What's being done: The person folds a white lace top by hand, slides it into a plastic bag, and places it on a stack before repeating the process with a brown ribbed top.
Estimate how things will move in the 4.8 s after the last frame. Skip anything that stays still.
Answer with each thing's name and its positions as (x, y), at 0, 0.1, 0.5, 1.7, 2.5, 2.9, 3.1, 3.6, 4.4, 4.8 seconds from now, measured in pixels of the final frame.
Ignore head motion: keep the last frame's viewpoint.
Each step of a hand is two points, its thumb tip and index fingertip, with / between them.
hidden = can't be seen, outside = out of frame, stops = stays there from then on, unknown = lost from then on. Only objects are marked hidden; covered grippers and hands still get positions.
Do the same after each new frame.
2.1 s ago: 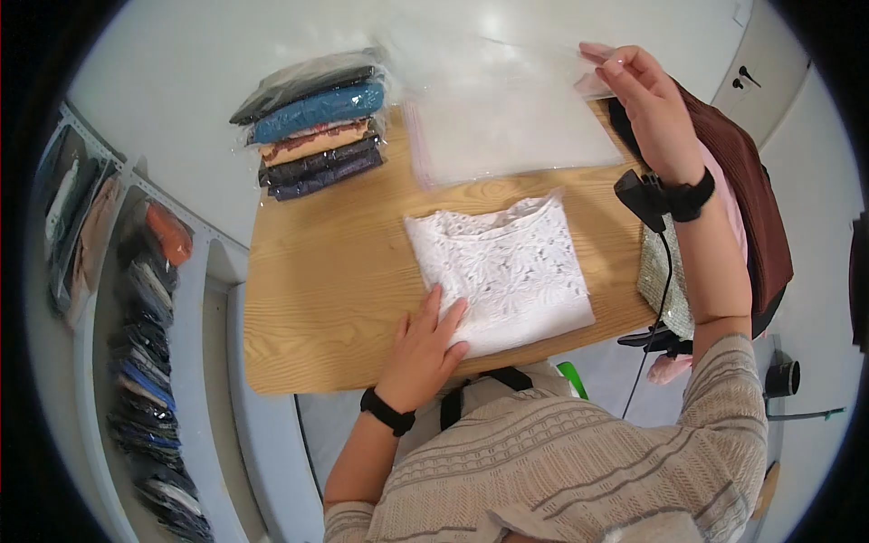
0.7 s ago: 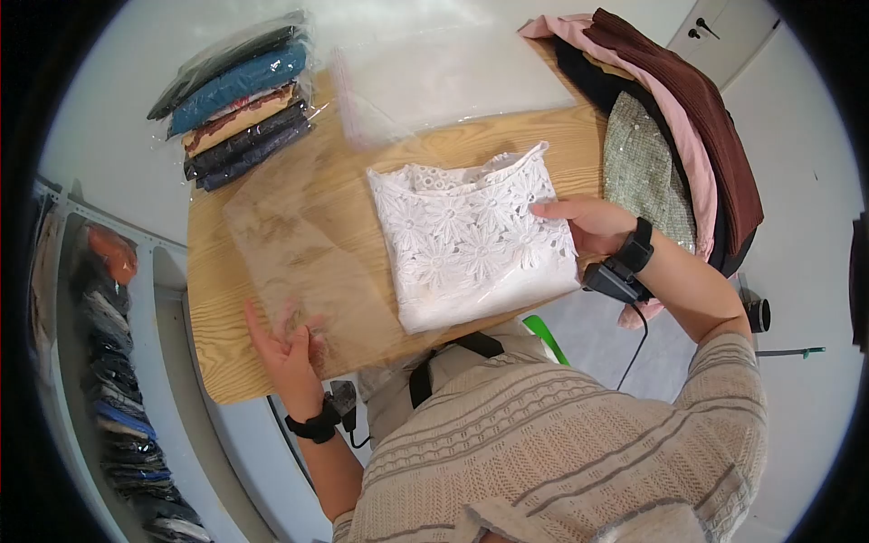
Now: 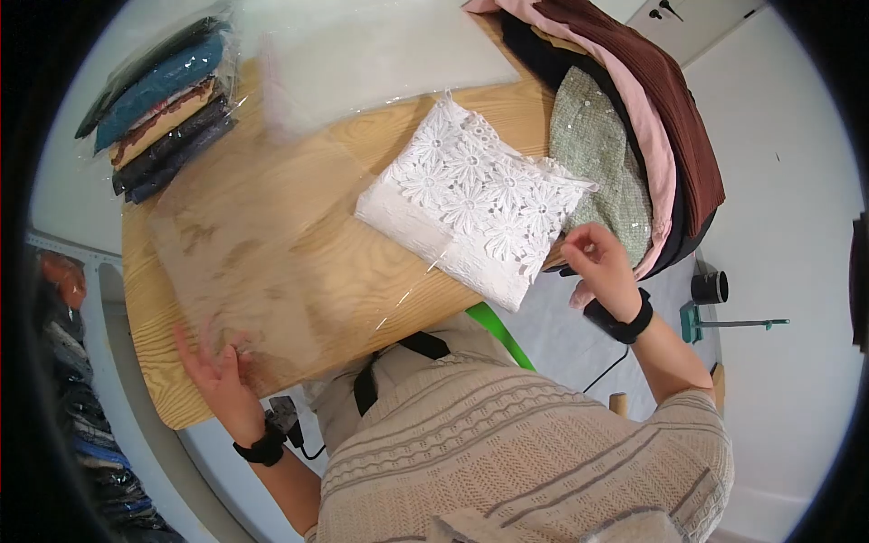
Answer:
white lace top: (471, 204) (474, 202) (458, 209) (458, 233) (597, 180) (576, 186) (579, 198) (575, 201) (586, 211) (584, 206)
clear plastic bag: (285, 258) (290, 253) (277, 259) (260, 275) (280, 262) (258, 207) (269, 47) (422, 65) (420, 149) (412, 147)
left hand: (227, 346)/(179, 325) (228, 344)/(181, 322) (222, 351)/(180, 334) (223, 353)/(181, 329) (244, 360)/(220, 325) (226, 308)/(240, 214) (187, 124)/outside (345, 108)/(365, 30) (417, 240)/(438, 194) (427, 248)/(423, 196)
right hand: (559, 256)/(555, 246) (553, 267)/(545, 222) (523, 284)/(479, 246) (474, 231)/(446, 209) (613, 190)/(588, 170) (595, 199)/(573, 177) (596, 213)/(569, 194) (590, 216)/(565, 199) (592, 211)/(573, 191) (596, 211)/(571, 196)

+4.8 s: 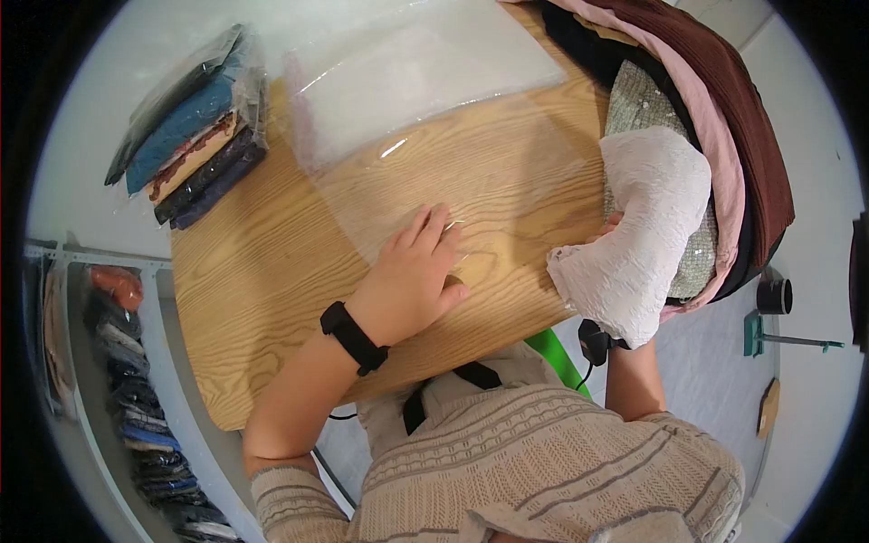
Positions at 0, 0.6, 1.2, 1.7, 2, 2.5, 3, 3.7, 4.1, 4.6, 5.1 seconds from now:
white lace top: (641, 233) (635, 243) (594, 224) (524, 245) (469, 241) (511, 184) (531, 181) (476, 213) (435, 191) (380, 253) (385, 268)
clear plastic bag: (441, 176) (434, 182) (417, 178) (406, 189) (422, 199) (418, 33) (448, 102) (446, 160) (414, 194) (410, 234) (424, 255)
left hand: (460, 288)/(456, 231) (410, 258)/(436, 204) (403, 285)/(428, 215) (431, 309)/(470, 234) (530, 363)/(577, 314) (510, 396)/(495, 349) (487, 364)/(478, 330) (441, 375)/(449, 344) (492, 435)/(523, 420) (425, 430)/(446, 421) (421, 427)/(439, 416)
right hand: (653, 241)/(627, 221) (637, 276)/(634, 233) (646, 301)/(639, 242) (552, 263)/(530, 223) (493, 286)/(460, 248) (545, 219)/(503, 174) (565, 201)/(553, 152) (497, 223)/(506, 189) (454, 197)/(464, 172) (370, 353)/(358, 298) (478, 322)/(464, 311)

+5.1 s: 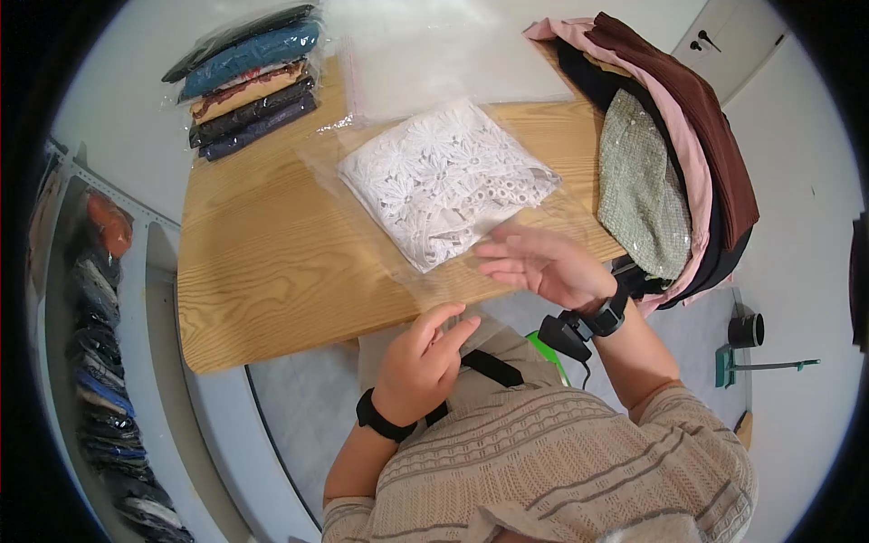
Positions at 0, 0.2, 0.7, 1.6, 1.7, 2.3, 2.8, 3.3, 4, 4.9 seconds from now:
white lace top: (443, 179) (445, 175) (402, 160) (386, 186) (388, 186) (388, 186) (399, 219) (403, 229) stops
clear plastic bag: (455, 204) (452, 202) (428, 197) (399, 242) (404, 242) (406, 238) (408, 246) (405, 235) (405, 228) (407, 224)
left hand: (447, 345)/(472, 323) (450, 350)/(477, 326) (446, 353)/(473, 332) (327, 398)/(317, 380) (302, 385)/(290, 364) (318, 318)/(328, 290) (321, 352)/(325, 334) (296, 308)/(312, 326) (393, 275)/(401, 221) (394, 266)/(404, 204)
right hand: (516, 230)/(500, 229) (493, 201)/(474, 209) (427, 186)/(416, 184) (591, 243)/(574, 234) (570, 247)/(559, 219) (522, 239)/(517, 231) (534, 270)/(524, 263) (528, 231)/(528, 253) (527, 231)/(539, 259) (457, 236)/(414, 192)

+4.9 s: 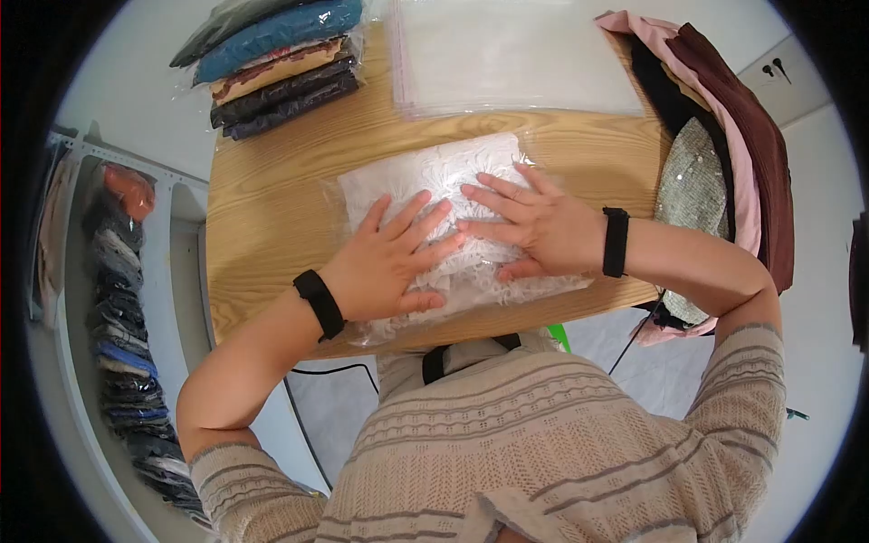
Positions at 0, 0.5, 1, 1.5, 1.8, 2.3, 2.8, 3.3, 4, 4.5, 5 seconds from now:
white lace top: (451, 233) (451, 233) (451, 233) (451, 233) (451, 233) (445, 228) (449, 265) (379, 237) (394, 222) (400, 223) (311, 139)
clear plastic bag: (451, 236) (451, 236) (451, 236) (451, 236) (451, 236) (445, 230) (453, 266) (378, 236) (397, 223) (403, 224) (313, 138)
left hand: (438, 302)/(455, 237) (439, 296)/(454, 233) (422, 261)/(436, 196) unknown
right hand: (505, 277)/(467, 227) (498, 271)/(465, 225) (495, 228)/(459, 205) (490, 231)/(455, 204) (514, 204)/(470, 173) (571, 298)/(541, 259) (583, 314)/(572, 263) (513, 227)/(500, 220) (501, 169)/(495, 182) (490, 216)/(477, 208) (461, 91)/(441, 90)

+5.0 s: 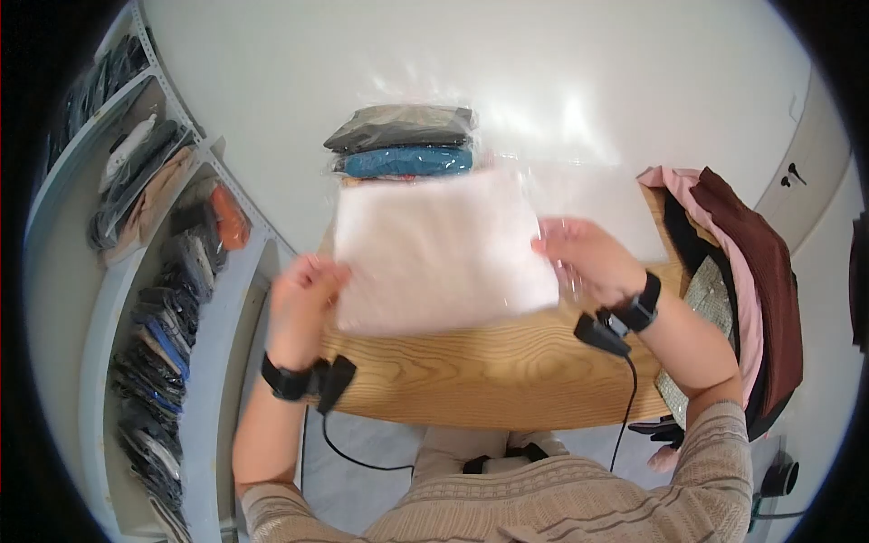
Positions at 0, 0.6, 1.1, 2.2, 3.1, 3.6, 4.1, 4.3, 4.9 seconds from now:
white lace top: (441, 251) (407, 116) stops
clear plastic bag: (445, 251) (410, 116) stops
brown ribbed top: (767, 265) (767, 265) (767, 265) (785, 272) (605, 263) (566, 340) (553, 334) (571, 343) (516, 374)
left hand: (345, 266)/(339, 268) (354, 147)/(346, 130) (369, 133)/(364, 114) (441, 271)/(442, 264) (524, 337)/(528, 279) (529, 333)/(533, 292) (540, 319)/(552, 283) (486, 368)/(501, 316) (157, 178)/(178, 126)
right hand: (533, 243)/(523, 241) (483, 136)/(480, 130) (531, 156)/(525, 155) (781, 212)/(782, 203) (762, 274)/(733, 173) (656, 364)/(655, 285) (677, 299)/(657, 275) (758, 304)/(734, 310) (751, 348)/(727, 350)

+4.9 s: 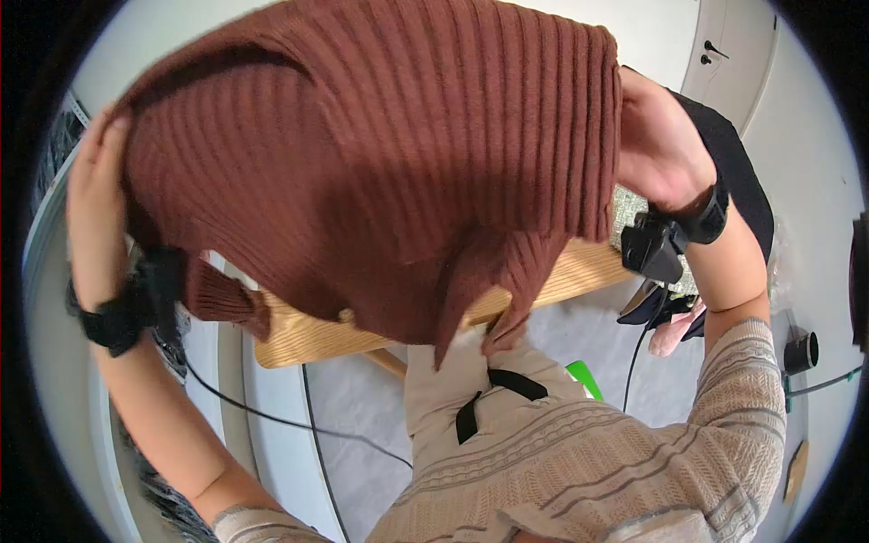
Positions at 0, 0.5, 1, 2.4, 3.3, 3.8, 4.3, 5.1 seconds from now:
brown ribbed top: (367, 170) (475, 203) (502, 237) (480, 257) (447, 231) (460, 224) (464, 237) (472, 242)
left hand: (126, 123)/(135, 103) (399, 89)/(398, 89) (431, 151)/(433, 138) (371, 312)/(362, 302) (329, 208)/(322, 204) (347, 331)/(344, 304) (374, 324)/(365, 297) (372, 323)/(364, 298)
right hand: (595, 71)/(554, 71) (592, 183)/(569, 181) (611, 208)/(593, 202) (436, 177)/(436, 169) (480, 87)/(484, 85) (583, 214)/(575, 194) (560, 245)/(554, 228) (543, 328)/(542, 303)

